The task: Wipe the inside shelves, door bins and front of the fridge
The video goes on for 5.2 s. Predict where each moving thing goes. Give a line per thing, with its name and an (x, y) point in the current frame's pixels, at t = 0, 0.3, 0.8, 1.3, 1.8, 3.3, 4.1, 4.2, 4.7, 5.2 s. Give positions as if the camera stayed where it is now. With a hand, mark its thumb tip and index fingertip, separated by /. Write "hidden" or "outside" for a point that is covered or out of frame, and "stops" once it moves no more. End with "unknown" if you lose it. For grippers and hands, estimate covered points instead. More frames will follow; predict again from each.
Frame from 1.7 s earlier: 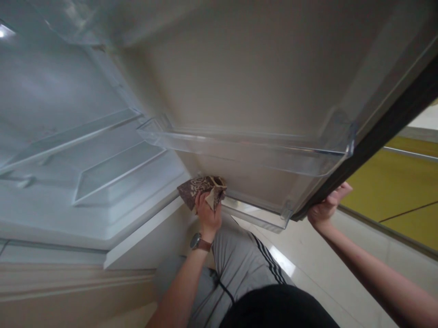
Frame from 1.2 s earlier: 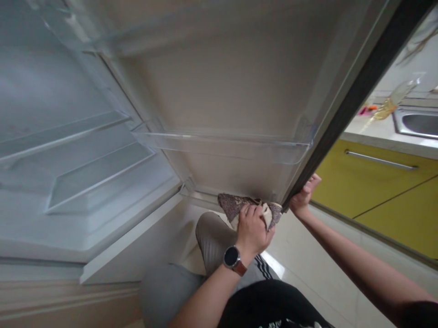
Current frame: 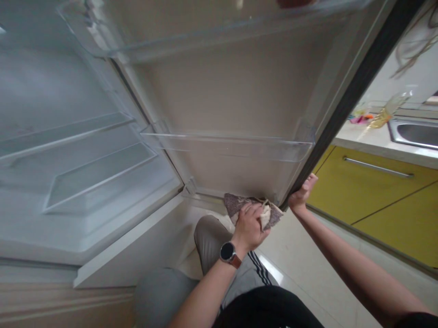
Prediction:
brown patterned cleaning cloth: (252, 209) (248, 210) (199, 196) stops
left hand: (267, 226)/(266, 212) (261, 225)/(262, 212) (209, 201)/(208, 197) (210, 201)/(208, 197) (211, 201)/(209, 198) (211, 201)/(210, 197) (211, 201)/(210, 198) (211, 202)/(210, 197) (213, 202)/(212, 196) (214, 202)/(214, 196)

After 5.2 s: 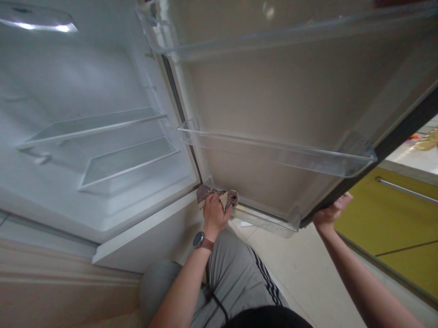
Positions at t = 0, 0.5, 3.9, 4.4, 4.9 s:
brown patterned cleaning cloth: (218, 197) (217, 197) hidden hidden (230, 219)

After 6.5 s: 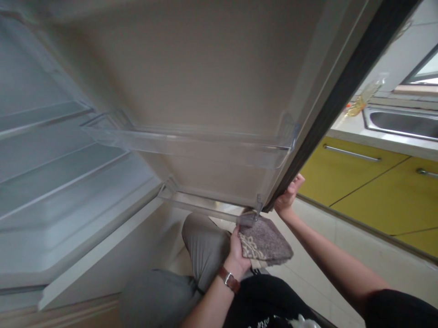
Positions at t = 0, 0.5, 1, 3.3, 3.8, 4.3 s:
brown patterned cleaning cloth: (262, 240) (238, 223) (206, 213) hidden (190, 188) (190, 188)
left hand: (244, 223)/(256, 223) (228, 215)/(235, 210) (192, 212)/(198, 203) unknown

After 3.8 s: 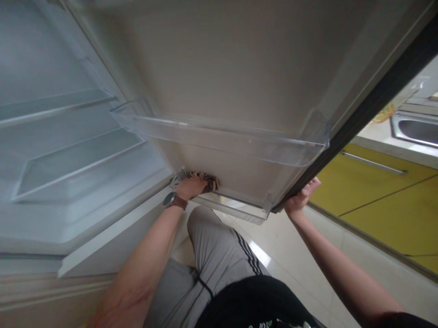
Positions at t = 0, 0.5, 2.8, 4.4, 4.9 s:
brown patterned cleaning cloth: (199, 181) (200, 182) (231, 195) hidden (190, 163)
left hand: (203, 186)/(203, 187) (204, 187)/(205, 187) (245, 202)/(236, 203) unknown

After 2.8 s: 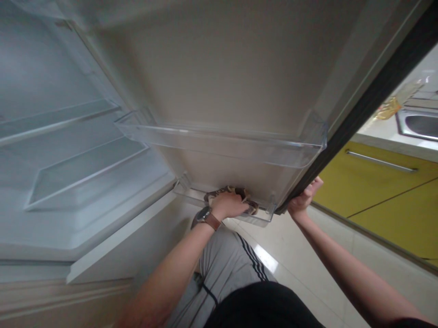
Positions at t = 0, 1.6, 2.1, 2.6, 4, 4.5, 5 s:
brown patterned cleaning cloth: (233, 199) hidden (191, 168) (200, 165) (230, 178) (212, 181) (245, 202)
right hand: (309, 185)/(306, 179) (307, 184)/(306, 182) (306, 185)/(306, 180) (305, 185)/(305, 180) (306, 179)/(304, 172) (306, 184)/(304, 175) (305, 173)/(302, 165)

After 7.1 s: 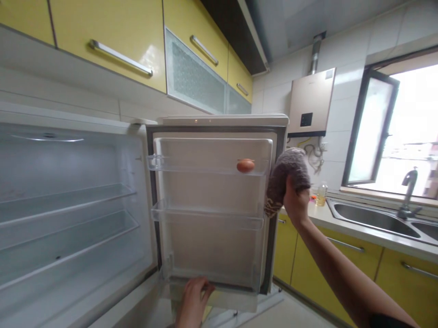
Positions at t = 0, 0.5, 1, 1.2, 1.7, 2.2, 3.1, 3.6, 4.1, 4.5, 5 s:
brown patterned cleaning cloth: (287, 178) (278, 143) (275, 216) (271, 250) (268, 276) (268, 278) (269, 280) (268, 281) (269, 282) (268, 282) (274, 238)
right hand: (290, 177)/(289, 171) (278, 137)/(277, 134) (274, 212)/(274, 206) (270, 248)/(271, 238) (267, 277)/(266, 264) (267, 281)/(266, 266) (266, 283)/(266, 269) (266, 285)/(266, 271) (266, 287)/(267, 272) (266, 286)/(265, 271) (274, 230)/(274, 226)

